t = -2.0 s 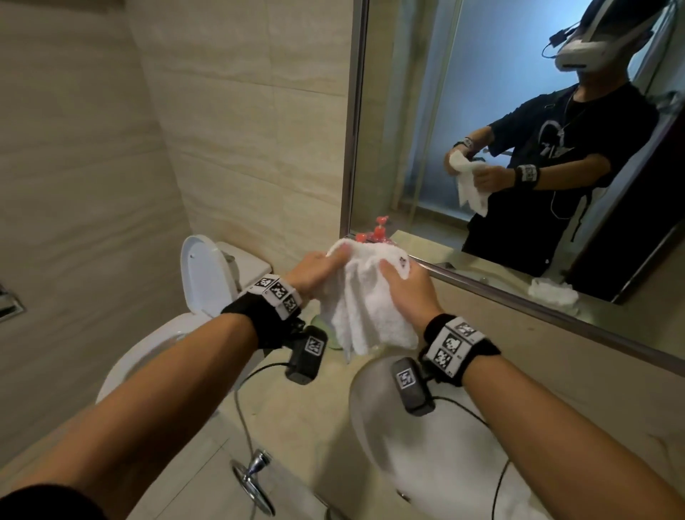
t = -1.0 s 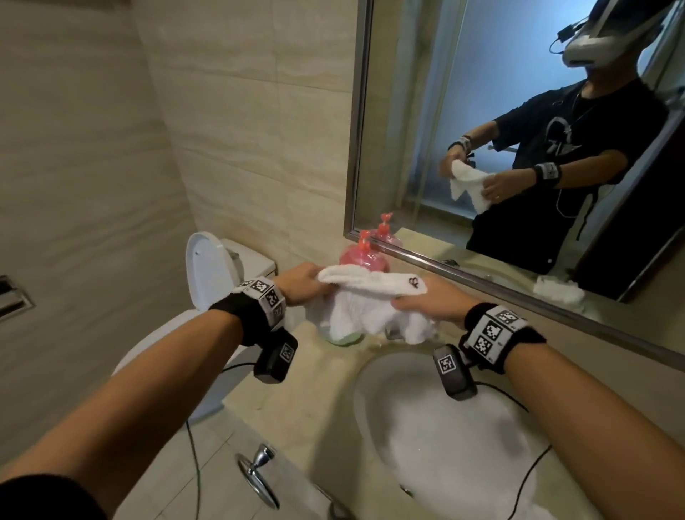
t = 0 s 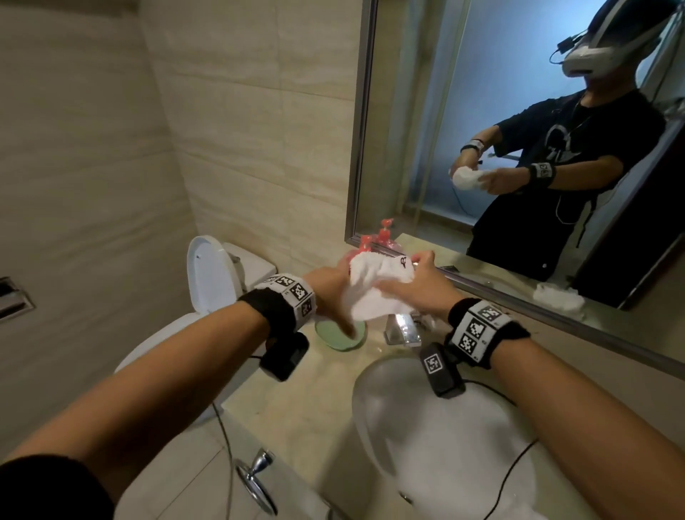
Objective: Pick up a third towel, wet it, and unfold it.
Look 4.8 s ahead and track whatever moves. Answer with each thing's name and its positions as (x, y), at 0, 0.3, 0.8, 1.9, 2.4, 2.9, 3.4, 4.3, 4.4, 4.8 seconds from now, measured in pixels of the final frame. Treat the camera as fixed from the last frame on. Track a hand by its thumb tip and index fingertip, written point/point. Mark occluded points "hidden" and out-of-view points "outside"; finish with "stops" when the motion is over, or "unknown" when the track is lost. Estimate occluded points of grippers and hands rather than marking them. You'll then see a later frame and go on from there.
white towel with small red emblem: (377, 284) (360, 314) (363, 330) (371, 292) (368, 310) (368, 317) (364, 305) (361, 295) (356, 287) (355, 308)
left hand: (356, 331)/(347, 276) (346, 302)/(347, 291) (370, 249)/(375, 276) (369, 239)/(368, 271) (399, 287)/(393, 286) (361, 282)/(352, 291) (376, 251)/(388, 269) (349, 270)/(347, 284) (348, 254)/(349, 278) (357, 275)/(366, 293)
right hand: (376, 283)/(403, 262) (375, 308)/(370, 303) (367, 255)/(363, 269) (383, 256)/(379, 273) (396, 246)/(384, 261) (393, 288)/(393, 286) (376, 252)/(368, 271) (387, 287)/(389, 283) (364, 282)/(369, 271) (362, 280)/(360, 291)

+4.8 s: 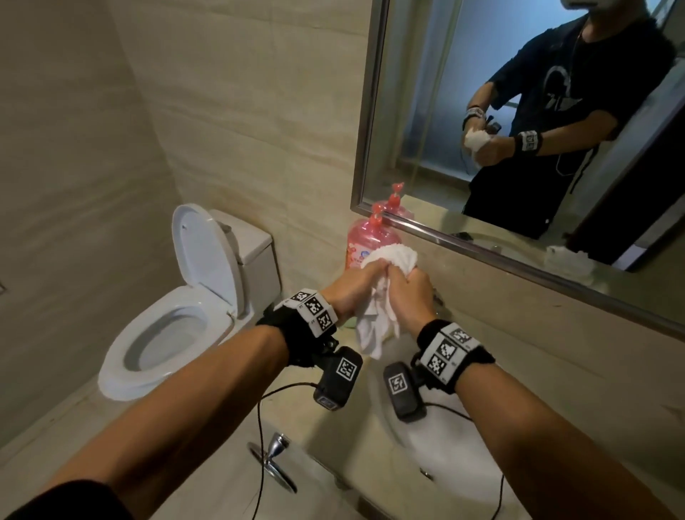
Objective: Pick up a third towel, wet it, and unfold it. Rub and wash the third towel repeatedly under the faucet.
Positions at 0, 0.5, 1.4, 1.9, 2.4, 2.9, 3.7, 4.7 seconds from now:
white towel with small red emblem: (380, 295) (417, 350) (440, 328) (415, 344) (425, 347) (429, 348) (426, 350) (432, 347)
left hand: (383, 259)/(392, 278) (407, 349)/(392, 346) (430, 328)/(425, 328) (403, 322)/(400, 335) (414, 327)/(414, 338) (424, 327)/(427, 328) (422, 331)/(426, 329) (424, 331)/(427, 335)
right hand: (388, 263)/(383, 274) (428, 363)/(429, 358) (450, 306)/(439, 296) (418, 337)/(412, 330) (422, 329)/(419, 327) (426, 331)/(424, 330) (426, 336)/(423, 334) (425, 331)/(426, 331)

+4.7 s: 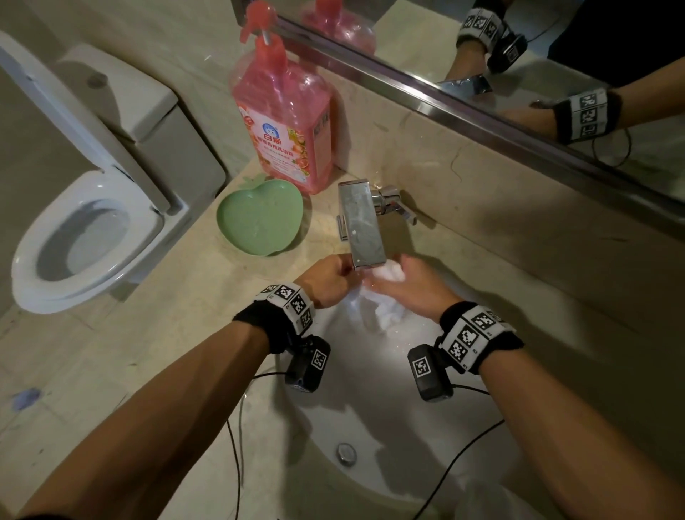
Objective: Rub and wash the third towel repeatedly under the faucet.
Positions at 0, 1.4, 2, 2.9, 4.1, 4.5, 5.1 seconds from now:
white towel with small red emblem: (379, 293) (380, 290) (358, 294) (390, 276) (349, 300) (361, 297) (360, 301)
left hand: (368, 269)/(376, 271) (367, 271)/(374, 269) (345, 273)/(347, 265) (351, 279)/(357, 286) (305, 265)/(308, 282) (343, 274)/(339, 287) (356, 282)/(355, 282)
right hand: (367, 272)/(376, 264) (384, 264)/(377, 264) (356, 269)/(355, 257) (407, 227)/(399, 228) (378, 295)/(399, 293) (382, 276)/(381, 269) (373, 293)/(357, 267)

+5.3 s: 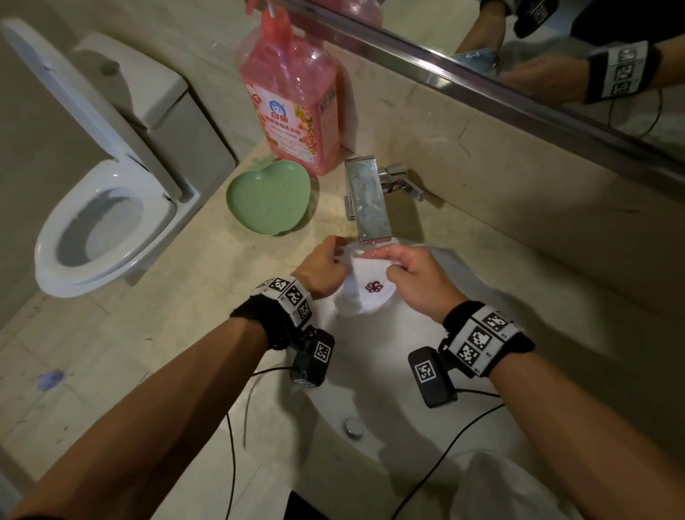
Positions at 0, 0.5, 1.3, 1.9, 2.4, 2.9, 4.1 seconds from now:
white towel with small red emblem: (367, 281) (372, 276) (390, 277) (366, 268) (360, 275) (390, 273) (381, 273)
left hand: (344, 268)/(347, 246) (346, 263)/(336, 252) (368, 252)/(362, 257) (347, 230)/(349, 244) (342, 275)/(345, 262) (371, 250)/(366, 243) (361, 273)/(360, 254)
right hand: (390, 272)/(361, 256) (405, 274)/(392, 255) (418, 248)/(414, 256) (390, 262)/(385, 254) (362, 244)/(362, 238) (402, 262)/(421, 246) (385, 258)/(390, 255)

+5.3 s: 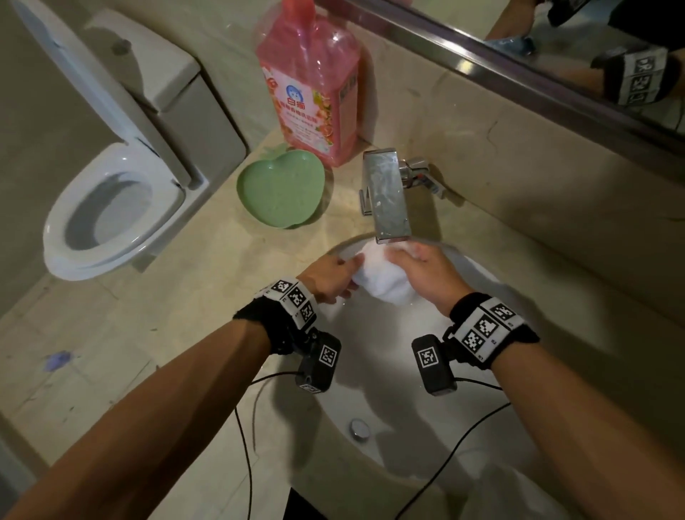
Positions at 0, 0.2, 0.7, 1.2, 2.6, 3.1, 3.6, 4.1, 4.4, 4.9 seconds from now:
white towel with small red emblem: (382, 272) (396, 270) (403, 264) (379, 267) (376, 267) (398, 272) (382, 267) (395, 270) (384, 268) (393, 262)
left hand: (362, 255)/(358, 277) (370, 268)/(366, 265) (372, 255)/(370, 251) (346, 265)/(346, 273) (356, 261)/(346, 254) (383, 243)/(376, 234) (379, 301)/(375, 245) (373, 267)/(379, 231) (373, 256)/(373, 247) (397, 274)/(390, 261)
right hand: (387, 250)/(383, 251) (404, 249)/(400, 254) (416, 245)/(411, 251) (392, 245)/(384, 245) (396, 261)/(402, 258) (409, 255)/(418, 241) (399, 268)/(393, 249) (378, 295)/(383, 265) (381, 284)/(387, 267) (387, 279)/(401, 246)

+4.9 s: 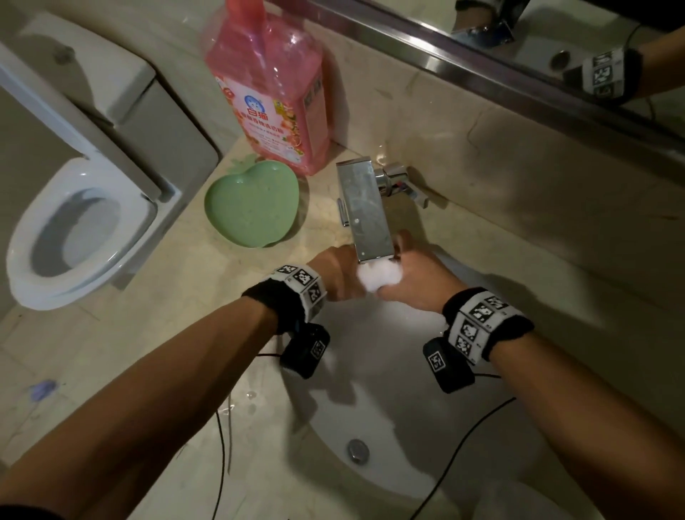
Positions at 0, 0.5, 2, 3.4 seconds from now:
white towel with small red emblem: (379, 274) (348, 278) (394, 275) (381, 280)
left hand: (384, 289)/(376, 273) (356, 290)/(338, 257) (359, 246)/(365, 251) (362, 286)/(370, 269)
right hand: (374, 292)/(385, 256) (361, 264)/(357, 264) (418, 273)/(418, 261) (393, 277)/(384, 254)

